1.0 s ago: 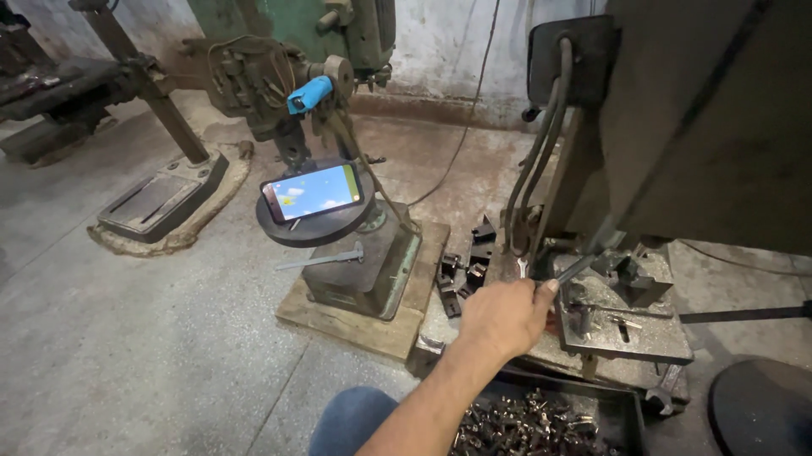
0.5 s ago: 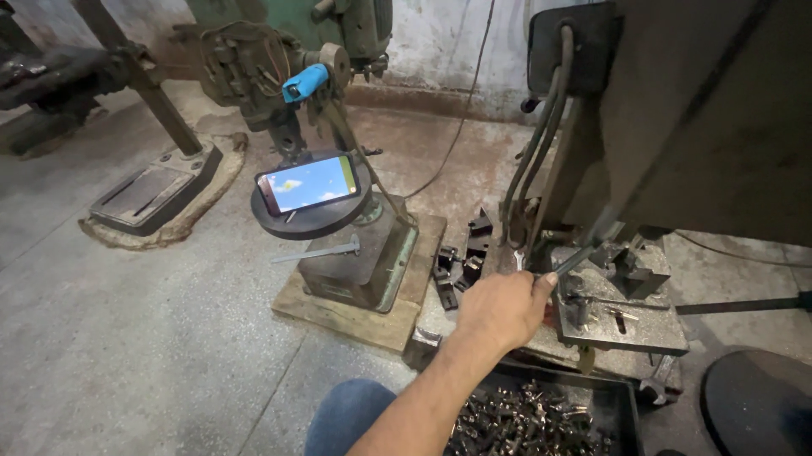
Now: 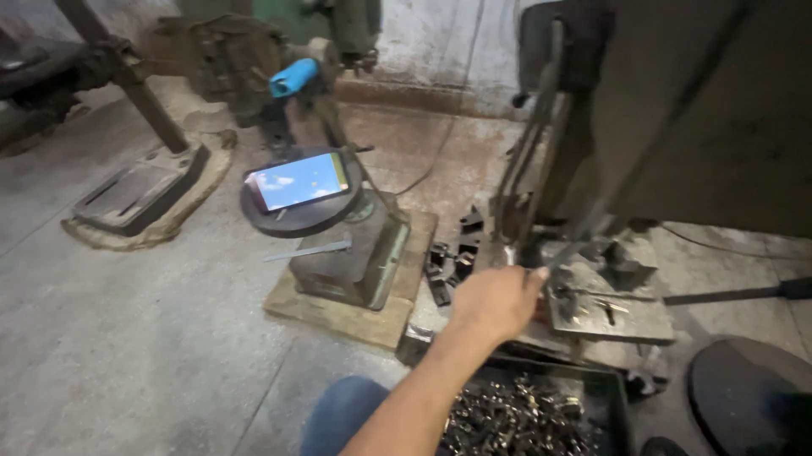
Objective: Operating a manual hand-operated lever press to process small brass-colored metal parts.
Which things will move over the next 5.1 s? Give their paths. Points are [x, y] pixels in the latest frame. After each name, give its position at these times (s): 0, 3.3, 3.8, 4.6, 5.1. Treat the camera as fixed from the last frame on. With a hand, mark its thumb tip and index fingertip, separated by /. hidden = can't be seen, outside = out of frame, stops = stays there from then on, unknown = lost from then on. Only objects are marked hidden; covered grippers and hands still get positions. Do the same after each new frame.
grey metal lever rod: [561, 257] [550, 253] [547, 253] [544, 260] [544, 260]
small brass part: hidden hidden hidden [604, 288] [615, 255]
left hand: [543, 272]/[518, 298] [540, 272]/[517, 297] [541, 274]/[517, 301] [592, 286]/[609, 294] [508, 231]/[493, 237]

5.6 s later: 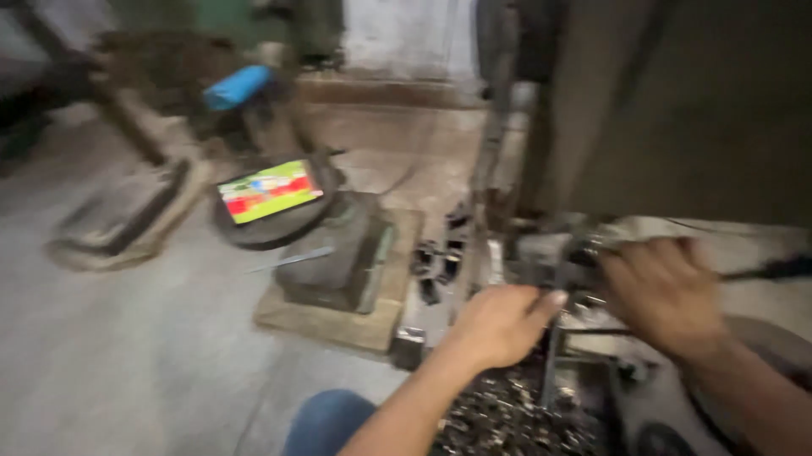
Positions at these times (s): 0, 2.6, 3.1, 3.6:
grey metal lever rod: [557, 317] [539, 253] [541, 255] [532, 258]
left hand: [563, 299]/[536, 321] [534, 266]/[509, 291] [535, 266]/[509, 296] [528, 270]/[508, 294]

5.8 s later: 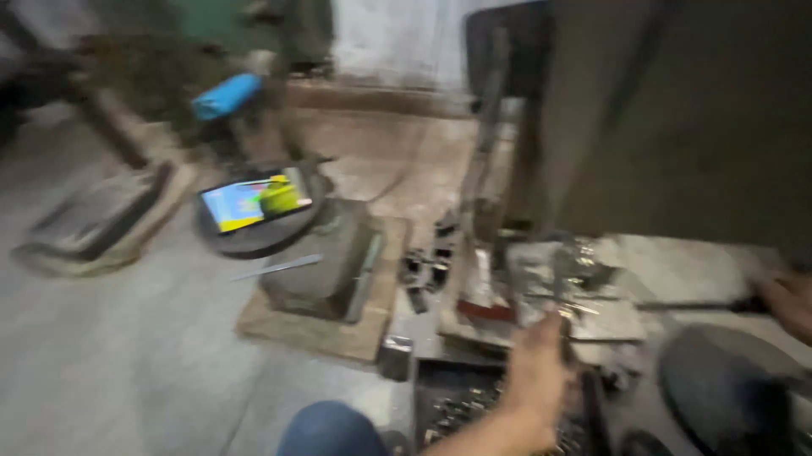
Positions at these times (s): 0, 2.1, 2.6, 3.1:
grey metal lever rod: [566, 332] [525, 278] [524, 277] [517, 277]
left hand: [549, 312]/[566, 328] [505, 274]/[487, 297] stops

